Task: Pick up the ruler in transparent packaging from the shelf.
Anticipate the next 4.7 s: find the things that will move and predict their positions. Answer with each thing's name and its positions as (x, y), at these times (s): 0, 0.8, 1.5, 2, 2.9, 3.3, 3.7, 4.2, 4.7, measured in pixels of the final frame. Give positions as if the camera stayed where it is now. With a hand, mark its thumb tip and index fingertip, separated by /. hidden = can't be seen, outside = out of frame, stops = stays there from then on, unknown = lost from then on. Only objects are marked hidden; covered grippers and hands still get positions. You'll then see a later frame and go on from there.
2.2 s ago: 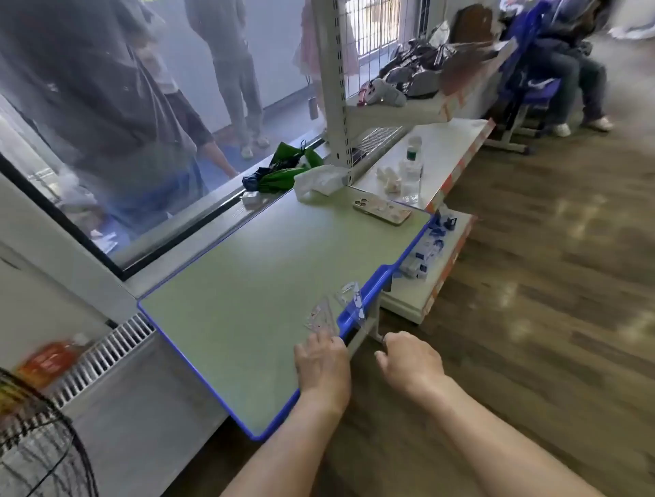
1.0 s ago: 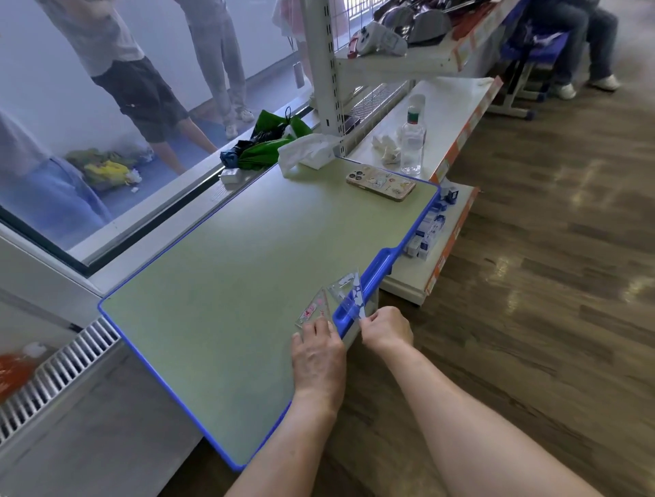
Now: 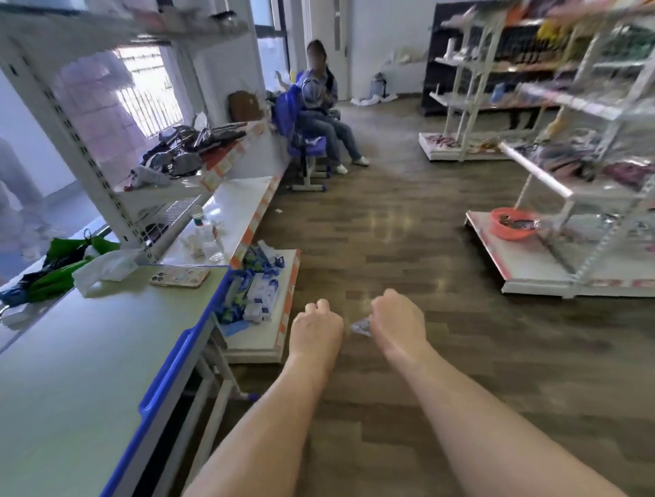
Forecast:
clear triangle ruler with blue print: (361, 328) (585, 196) (575, 73) hidden hidden hidden hidden hidden hidden
left hand: (322, 329)/(325, 316) (514, 179)/(517, 173) (528, 73)/(537, 70) (518, 69)/(526, 66) (529, 52)/(537, 50) (521, 47)/(528, 47) (507, 42)/(514, 42) (517, 44)/(526, 42) (548, 43)/(556, 42)
right hand: (377, 312)/(376, 309) (603, 180)/(599, 175) (611, 62)/(595, 61) (584, 65)/(575, 67) (576, 51)/(576, 49) (559, 46)/(559, 46) (544, 38)/(544, 40) (552, 40)/(551, 42) (580, 38)/(581, 39)

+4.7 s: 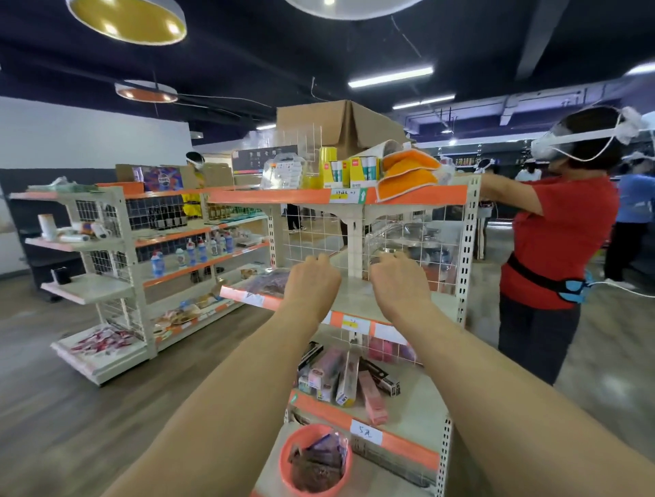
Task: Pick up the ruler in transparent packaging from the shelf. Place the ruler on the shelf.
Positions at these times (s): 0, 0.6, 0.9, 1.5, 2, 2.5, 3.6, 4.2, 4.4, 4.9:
clear triangle ruler with blue print: hidden hidden hidden hidden (354, 258) (370, 262) (355, 268) (350, 275) (351, 278) (355, 281)
clear triangle ruler with pink print: hidden hidden hidden hidden hidden (357, 277) (351, 285) (346, 289) stops
left hand: (313, 278)/(320, 272) (333, 263)/(339, 262) (332, 258)/(339, 255) (321, 249)/(331, 247) (338, 256)/(346, 255) (349, 272)/(351, 272) (346, 280)/(346, 281) (339, 285)/(339, 284) stops
right hand: (389, 272)/(378, 267) (393, 264)/(386, 261) (382, 258)/(378, 254) (362, 254)/(363, 254) (377, 257)/(378, 258) (395, 267)/(391, 269) (376, 279)/(377, 277) (367, 284)/(369, 284) (367, 284)/(370, 284) (375, 289)/(377, 287)

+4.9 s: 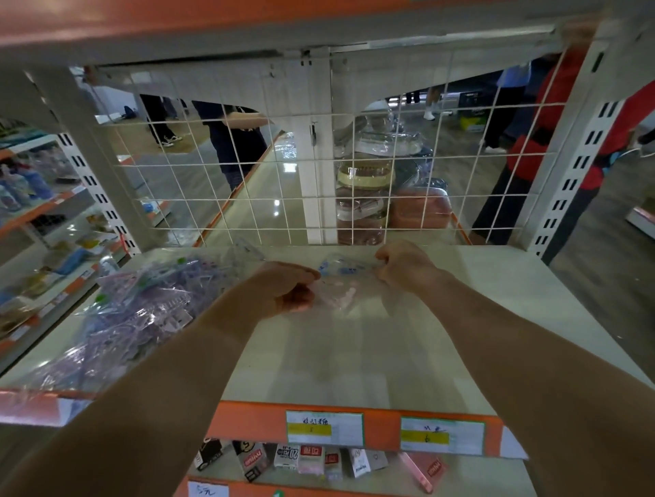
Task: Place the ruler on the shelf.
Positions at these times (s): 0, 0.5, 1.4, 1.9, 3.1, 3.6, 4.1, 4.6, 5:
clear triangle ruler with blue print: (342, 267) (339, 273) (339, 273) (339, 273) hidden (366, 266) (349, 266) stops
clear triangle ruler with pink print: (335, 294) (355, 302) (360, 318) (364, 283) (383, 266) (416, 256) (397, 267) (391, 268) (389, 268)
left hand: (313, 283)/(319, 280) (329, 290)/(335, 290) (363, 307)/(375, 303) (335, 300)/(344, 291) (360, 274)/(372, 272) (357, 274)/(360, 267) (344, 273)/(346, 263) (349, 279)/(345, 277) (349, 281)/(341, 278)
right hand: (381, 269)/(377, 261) (387, 293)/(374, 278) (355, 318)/(356, 310) (397, 276)/(383, 268) (393, 271)/(387, 252) (437, 258)/(442, 257) (415, 261)/(410, 256) (395, 266)/(388, 265) (397, 277)/(395, 267)

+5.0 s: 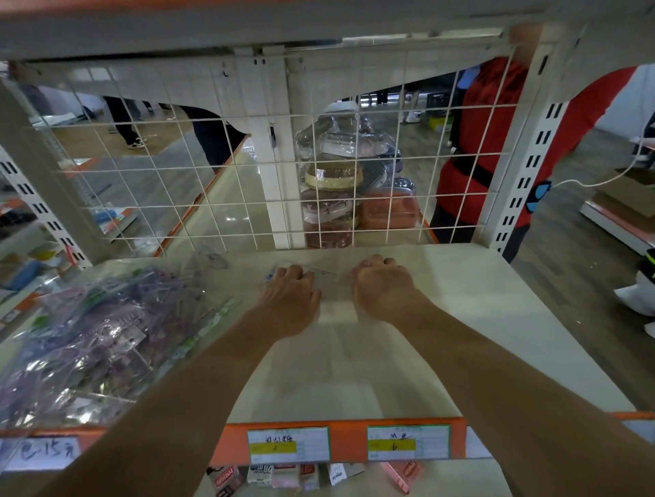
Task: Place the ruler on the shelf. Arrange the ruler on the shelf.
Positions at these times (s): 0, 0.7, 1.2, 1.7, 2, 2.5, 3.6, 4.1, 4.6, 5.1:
clear triangle ruler with blue print: (312, 271) (308, 272) (297, 274) (286, 275) stops
clear triangle ruler with pink print: (357, 271) (366, 268) (372, 266) (372, 266) (372, 266) (372, 266) (372, 266) (372, 266) hidden hidden
clear straight ruler with pink print: hidden hidden hidden hidden hidden hidden hidden (110, 333) (119, 296) (131, 265)
clear straight ruler with green print: hidden hidden hidden hidden hidden hidden (37, 299) (47, 302) (73, 259) (108, 280)
left hand: (316, 286)/(309, 283) (314, 286)/(303, 279) (215, 281)/(212, 266) (108, 334)/(108, 317) (100, 347)/(103, 329) (129, 332)/(139, 341) (8, 361)/(29, 354) (22, 365)/(37, 354) (58, 324)/(71, 319) (92, 293)/(111, 310)
right hand: (364, 279)/(363, 269) (351, 277)/(355, 270) (251, 278)/(262, 271) (211, 331)/(187, 318) (205, 323)/(191, 324) (188, 320)/(190, 318) (118, 358)/(143, 351) (106, 346)/(132, 346) (135, 262)/(139, 271) (159, 240)/(151, 236)

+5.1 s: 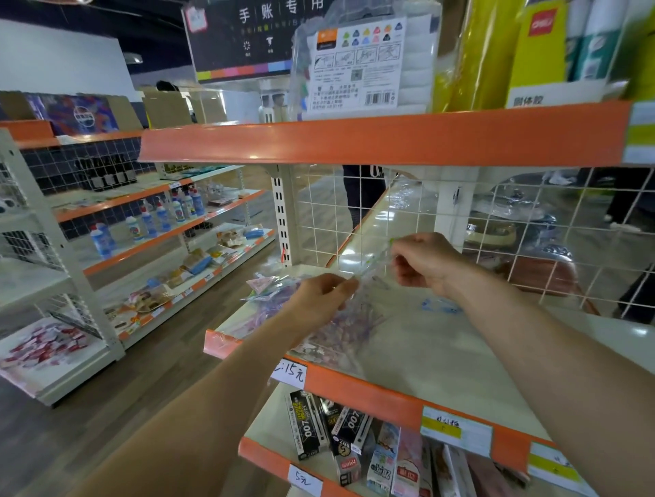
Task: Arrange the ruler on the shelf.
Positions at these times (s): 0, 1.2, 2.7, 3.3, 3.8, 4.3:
clear straight ruler with pink print: (370, 266) (584, 308) (587, 334) (567, 331) (607, 337) (607, 337)
clear straight ruler with green print: (360, 272) (539, 265) hidden (566, 332) (651, 335) outside
left hand: (354, 277)/(354, 291) (538, 302)/(534, 300) (543, 324)/(541, 321) (529, 322)/(527, 321) (607, 332)/(586, 342) (617, 360)/(608, 356)
right hand: (393, 254)/(393, 251) outside outside (615, 359)/(599, 334) outside outside

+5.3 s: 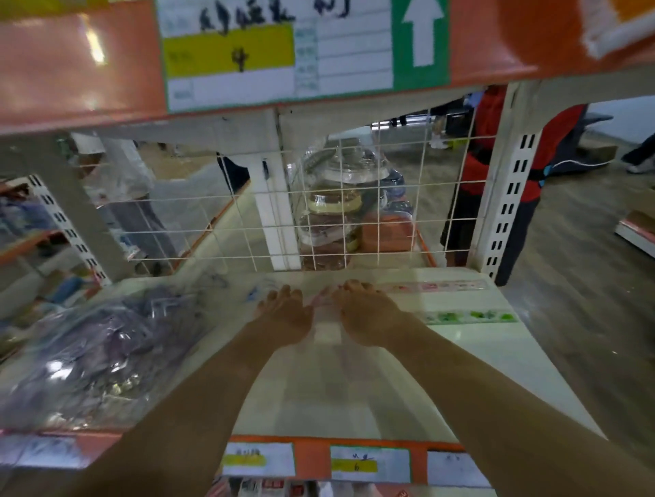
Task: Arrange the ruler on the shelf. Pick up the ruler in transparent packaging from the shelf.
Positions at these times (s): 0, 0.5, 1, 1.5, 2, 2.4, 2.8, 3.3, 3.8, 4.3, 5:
clear triangle ruler with blue print: (262, 292) (251, 295) (252, 294) (240, 298) hidden hidden hidden (261, 298) (261, 298) hidden hidden
ruler in transparent packaging: hidden hidden hidden hidden (44, 323) (44, 323) (44, 323) (44, 323) (44, 323) (44, 323) (43, 309)
left hand: (308, 303)/(297, 294) (290, 311)/(278, 302) (289, 311)/(275, 301) (288, 306)/(274, 295) (258, 292)/(252, 275) (123, 328)/(118, 313) (66, 337)/(74, 317) (68, 333)/(81, 320) (84, 323)/(72, 298) (97, 316)/(95, 308) (113, 342)/(92, 297)
right hand: (343, 306)/(332, 289) (330, 315)/(329, 296) (315, 304)/(316, 295) (315, 301)/(318, 295) (272, 295)/(281, 287) (177, 316)/(192, 309) (144, 320)/(166, 315) (142, 325)/(165, 305) (124, 328)/(136, 310) (92, 296)/(107, 292) (39, 316)/(50, 308)

